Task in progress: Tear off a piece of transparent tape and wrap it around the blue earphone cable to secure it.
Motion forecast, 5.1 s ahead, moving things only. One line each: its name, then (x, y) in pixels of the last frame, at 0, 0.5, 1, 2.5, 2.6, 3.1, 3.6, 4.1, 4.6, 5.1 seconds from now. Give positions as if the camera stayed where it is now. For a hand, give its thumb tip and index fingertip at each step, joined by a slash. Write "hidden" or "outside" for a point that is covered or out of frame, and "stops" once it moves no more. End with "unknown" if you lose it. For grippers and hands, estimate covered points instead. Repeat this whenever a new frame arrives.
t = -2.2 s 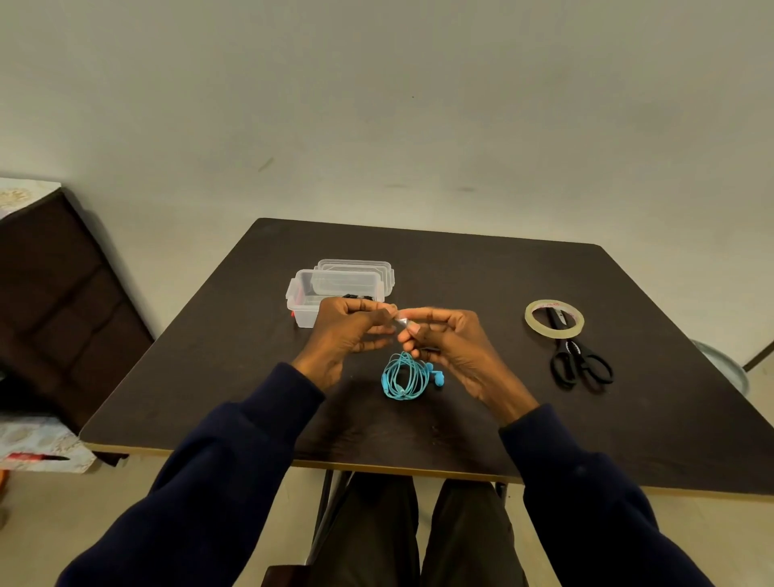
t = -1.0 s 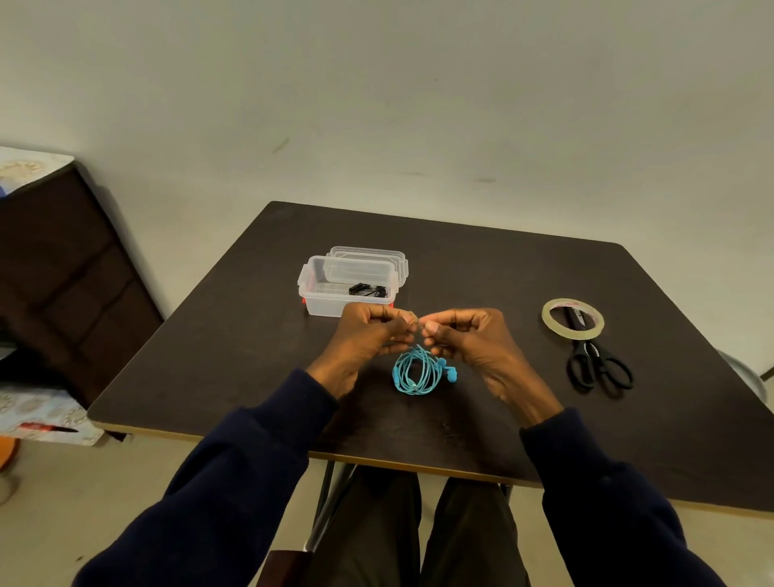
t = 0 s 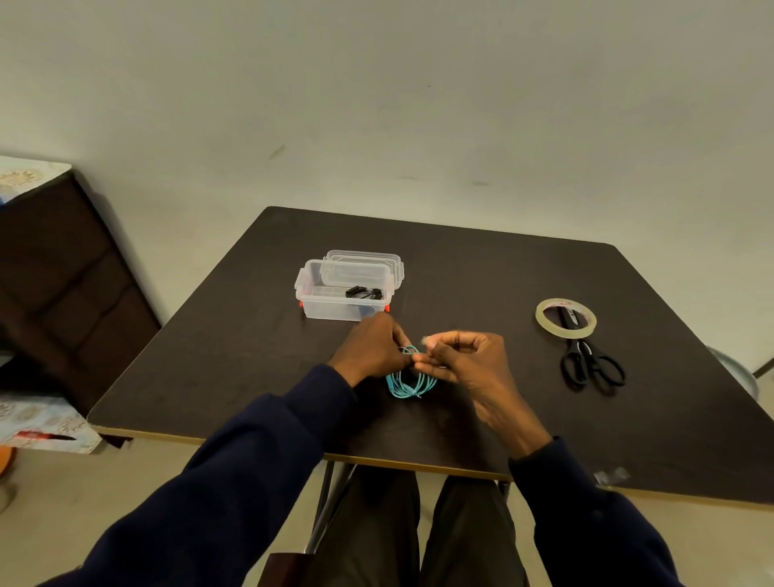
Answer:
small piece of transparent tape: (424, 343) (419, 349) (413, 349) (416, 340) (416, 340) (408, 344) hidden hidden hidden hidden
left hand: (413, 357)/(409, 354) (402, 347)/(413, 349) (405, 346)/(412, 351) (410, 351)/(411, 341) (412, 351)/(411, 343) (408, 349)/(407, 343) (410, 347)/(412, 330) (409, 347)/(413, 360) (406, 351)/(413, 353) (411, 347)/(412, 347)
right hand: (428, 342)/(425, 342) (421, 353)/(421, 351) (414, 357)/(412, 350) (417, 338)/(416, 336) (416, 340)/(420, 333) (407, 357)/(406, 339) (417, 355)/(414, 351) (418, 359)/(417, 344) (422, 351)/(419, 339) (418, 338)/(417, 338)

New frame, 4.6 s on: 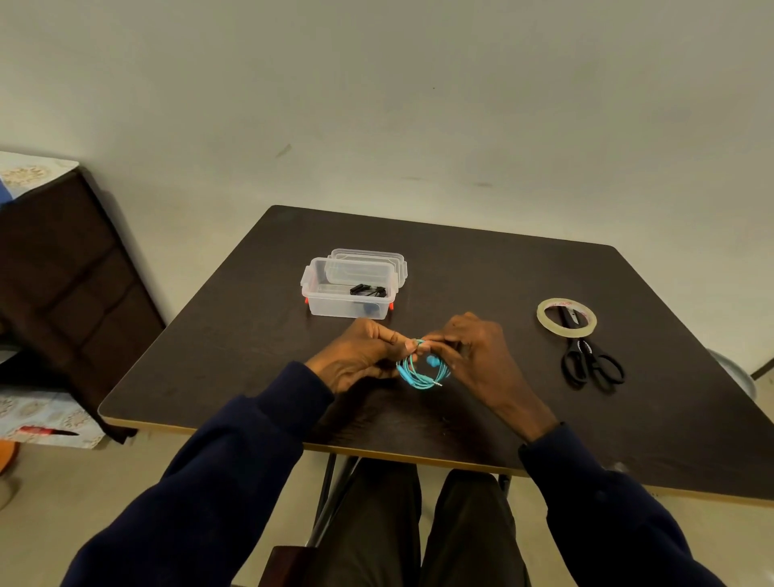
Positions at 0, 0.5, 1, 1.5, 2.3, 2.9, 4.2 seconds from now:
left hand: (411, 347)/(418, 349) (416, 344)/(417, 344) (413, 338)/(416, 343) (413, 336)/(416, 343) (413, 349)/(421, 355) (415, 342)/(417, 332) (419, 349)/(416, 342)
right hand: (426, 348)/(424, 336) (423, 334)/(422, 335) (420, 330)/(417, 331) (424, 336)/(422, 332) (431, 332)/(425, 326) (423, 339)/(421, 335) (420, 347)/(415, 349)

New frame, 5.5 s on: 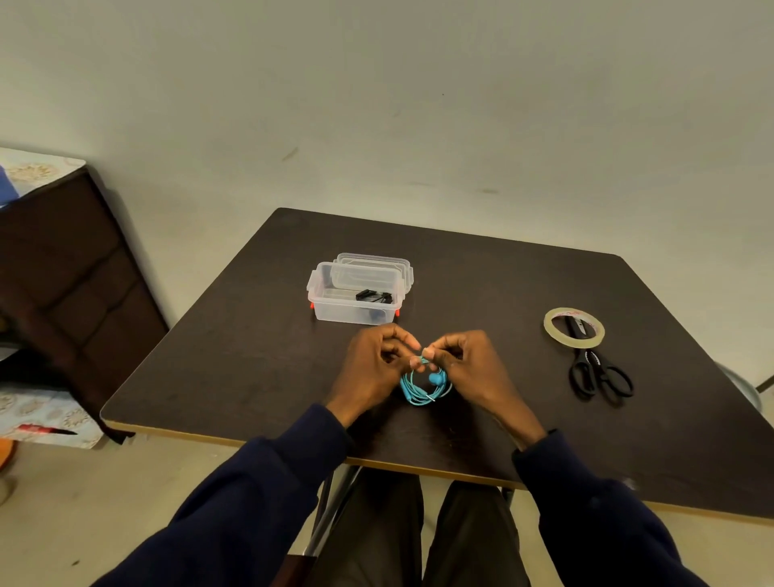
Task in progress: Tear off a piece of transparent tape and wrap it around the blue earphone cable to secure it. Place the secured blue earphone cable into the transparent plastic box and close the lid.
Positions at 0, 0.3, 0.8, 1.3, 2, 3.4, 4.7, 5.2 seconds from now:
coiled blue earphones: (427, 381) (428, 383) (428, 379) (440, 358) (465, 308) (402, 330) stops
transparent plastic box: (356, 294) (356, 294) (356, 294) (356, 294) (401, 319) (424, 327) stops
left hand: (422, 360)/(417, 349) (420, 360)/(415, 351) (402, 349)/(404, 346) (309, 301)/(309, 294) (363, 309)/(371, 308) (383, 319)/(388, 318) (379, 319)/(380, 308) (345, 293)/(346, 279)
right hand: (424, 350)/(421, 359) (426, 352)/(423, 355) (430, 354)/(427, 353) (444, 335)/(444, 332) (475, 286)/(474, 282) (401, 309)/(407, 305) (466, 317)/(468, 313) (488, 305)/(488, 299)

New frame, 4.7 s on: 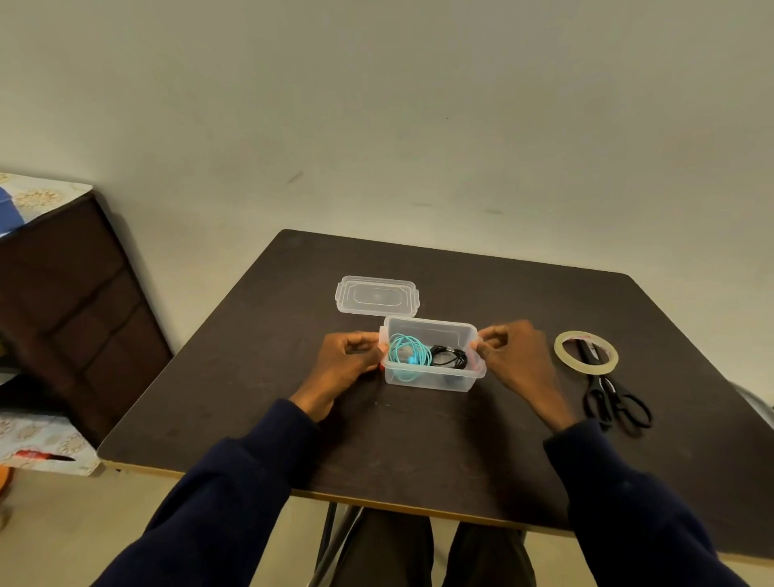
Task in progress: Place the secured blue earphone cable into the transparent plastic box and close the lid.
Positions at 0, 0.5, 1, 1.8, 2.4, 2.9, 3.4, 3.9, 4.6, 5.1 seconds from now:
coiled blue earphones: (409, 357) (409, 357) (409, 357) (409, 357) (409, 357) (409, 357) (409, 357) (409, 357) (409, 357) (430, 326)
transparent plastic box: (432, 355) (434, 358) (434, 358) (434, 358) (434, 358) (434, 358) (434, 358) (434, 358) (439, 356) (448, 334)
transparent plastic lid: (377, 297) (378, 294) (375, 290) (451, 287) (435, 332) (437, 342) (439, 345) (438, 346) (441, 339) (450, 315)
left hand: (386, 346)/(388, 335) (351, 318)/(352, 303) (341, 288)/(344, 288) (365, 276)/(373, 284) (390, 328)/(393, 327) (392, 342)/(391, 334) (394, 342)/(391, 335) (391, 347)/(386, 333) (400, 353)/(397, 335) (412, 327)/(410, 310)
right hand: (475, 343)/(478, 339) (498, 331)/(499, 325) (489, 304)/(489, 293) (493, 289)/(496, 282) (471, 332)/(476, 334) (475, 343)/(477, 353) (480, 350)/(478, 349) (483, 351)/(488, 343) (481, 373)/(481, 350) (486, 345)/(489, 326)

